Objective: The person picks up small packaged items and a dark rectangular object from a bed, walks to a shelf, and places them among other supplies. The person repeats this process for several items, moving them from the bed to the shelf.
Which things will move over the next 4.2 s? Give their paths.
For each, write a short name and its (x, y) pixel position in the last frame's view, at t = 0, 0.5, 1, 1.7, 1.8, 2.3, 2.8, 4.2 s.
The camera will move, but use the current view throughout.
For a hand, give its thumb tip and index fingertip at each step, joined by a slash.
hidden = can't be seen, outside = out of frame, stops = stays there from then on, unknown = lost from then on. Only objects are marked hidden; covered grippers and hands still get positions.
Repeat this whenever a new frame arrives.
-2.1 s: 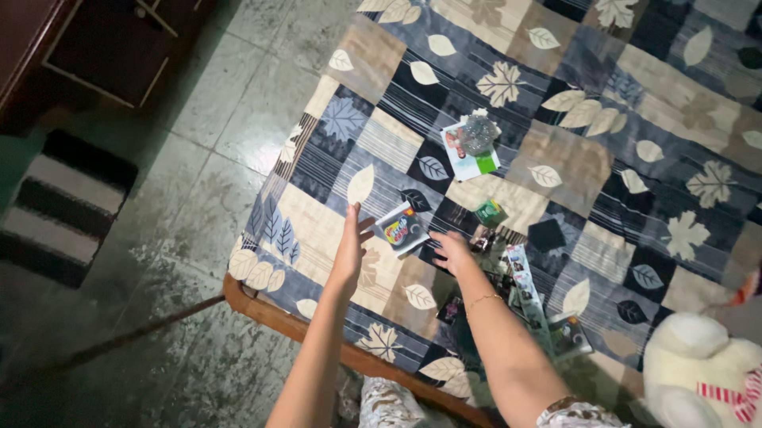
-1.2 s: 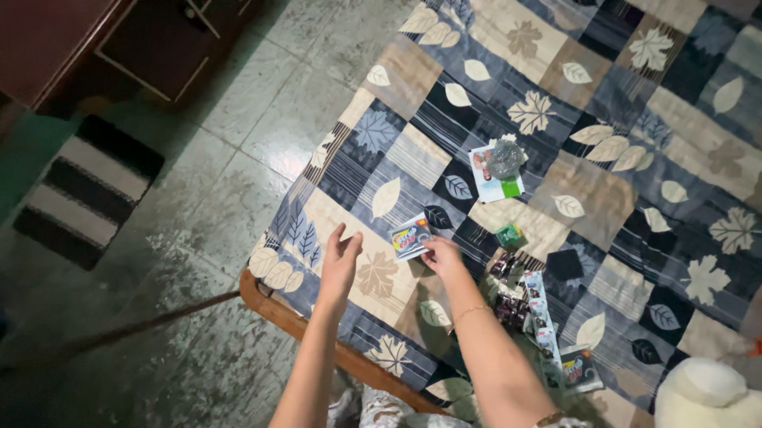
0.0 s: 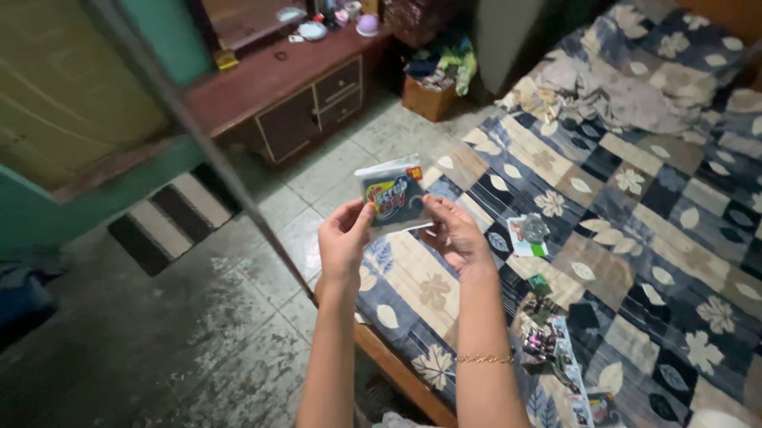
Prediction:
Scrub Easy scrubber packet: (393, 196) (94, 340) outside outside outside outside outside hidden
left hand: (369, 207)/(370, 199) (150, 300)/(166, 289) outside outside outside outside outside outside
right hand: (430, 202)/(427, 200) (245, 258)/(247, 258) (9, 385)/(7, 381) outside outside outside outside outside

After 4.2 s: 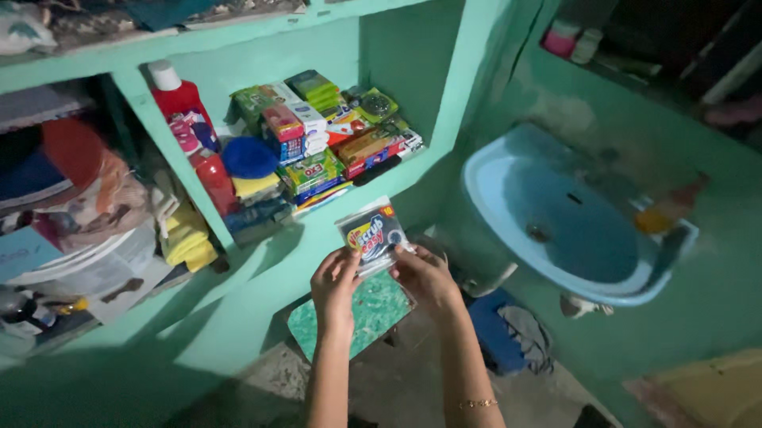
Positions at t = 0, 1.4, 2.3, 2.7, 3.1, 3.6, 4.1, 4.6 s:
Scrub Easy scrubber packet: (374, 237) (353, 129) (345, 122) (348, 125) (349, 122) (355, 117) (343, 125) (343, 125)
left hand: (354, 252)/(353, 249) (308, 174)/(307, 169) (332, 131)/(334, 119) (339, 132)/(330, 137) (337, 133)/(328, 135) (359, 128)/(355, 114) (367, 160)/(356, 137) (373, 190)/(351, 158)
right hand: (402, 248)/(395, 248) (369, 126)/(373, 124) (366, 140)/(369, 130) (369, 153)/(371, 133) (376, 149)/(375, 127) (384, 149)/(389, 120) (438, 169)/(461, 141) (476, 202)/(496, 186)

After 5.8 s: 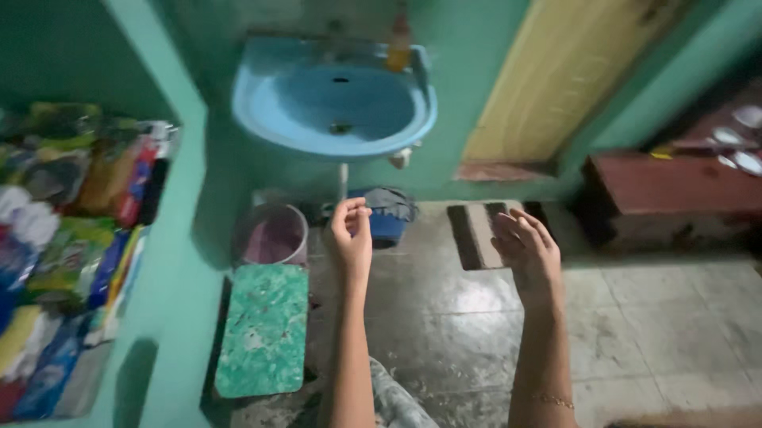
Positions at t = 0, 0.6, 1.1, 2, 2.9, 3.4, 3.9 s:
left hand: (361, 206)/(362, 200) (704, 333)/(705, 328) outside outside outside outside outside
right hand: (525, 221)/(514, 209) outside outside outside outside outside outside

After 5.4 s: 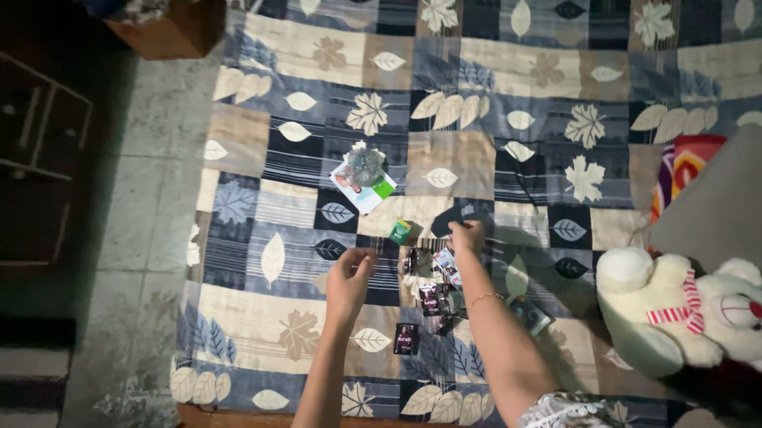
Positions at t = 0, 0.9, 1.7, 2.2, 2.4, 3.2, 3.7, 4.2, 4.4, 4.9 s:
dark scouring pad: (448, 222) (128, 398) outside outside outside outside hidden hidden hidden hidden
left hand: (368, 258)/(372, 255) outside/(71, 423) outside outside outside outside outside unknown
right hand: (449, 223)/(461, 221) (173, 373)/(179, 358) outside outside outside outside outside unknown

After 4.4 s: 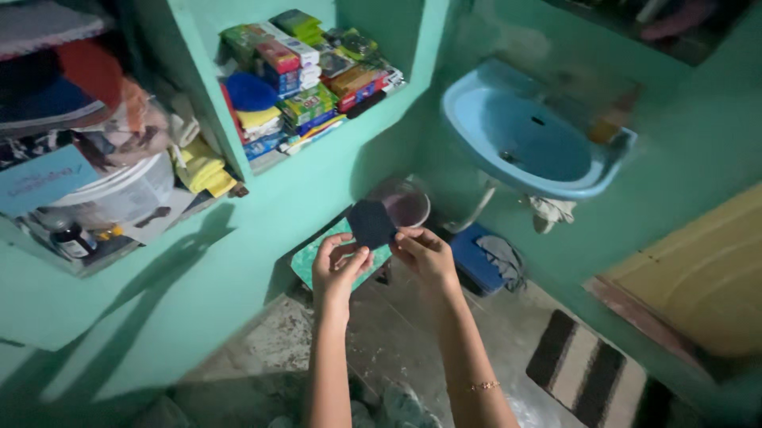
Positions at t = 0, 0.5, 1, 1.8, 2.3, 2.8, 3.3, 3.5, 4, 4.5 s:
dark scouring pad: (371, 224) (346, 157) (331, 121) (346, 55) (329, 56) stops
left hand: (364, 249)/(353, 236) (341, 186)/(332, 177) (328, 149)/(317, 143) (317, 119)/(310, 112) (311, 107)/(303, 101) (313, 105)/(305, 97) (314, 66)/(314, 70) (329, 68)/(326, 74) (333, 99)/(333, 91) (411, 154)/(415, 148)
right hand: (404, 236)/(402, 234) (376, 172)/(374, 170) (357, 133)/(354, 135) (369, 72)/(370, 71) (349, 64)/(352, 53) (345, 60)/(350, 62) (404, 35)/(399, 48) (396, 70)/(394, 82) (391, 120)/(393, 115) (458, 198)/(463, 196)

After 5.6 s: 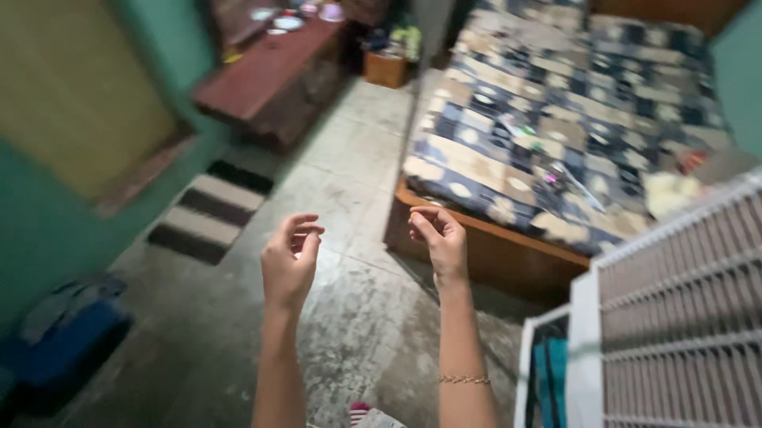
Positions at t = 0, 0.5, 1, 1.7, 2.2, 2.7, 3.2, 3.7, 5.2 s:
black and pink sachet: hidden hidden (545, 159) (545, 159) (545, 159) (545, 162) (534, 171) (548, 118) (364, 166)
left hand: (313, 233)/(315, 218) (486, 203)/(491, 191) (541, 109)/(545, 105) (561, 97)/(560, 100) (568, 120)/(564, 118) (541, 141)/(538, 141) (532, 141)/(528, 141) (540, 116)/(531, 117) (354, 173)/(348, 173)
right hand: (416, 215)/(414, 212) (601, 262)/(598, 258) (663, 188)/(660, 188) (637, 142)/(636, 142) (576, 146)/(581, 148) (537, 164)/(547, 165) (532, 178)/(535, 179) (546, 124)/(544, 123) (374, 153)/(367, 163)

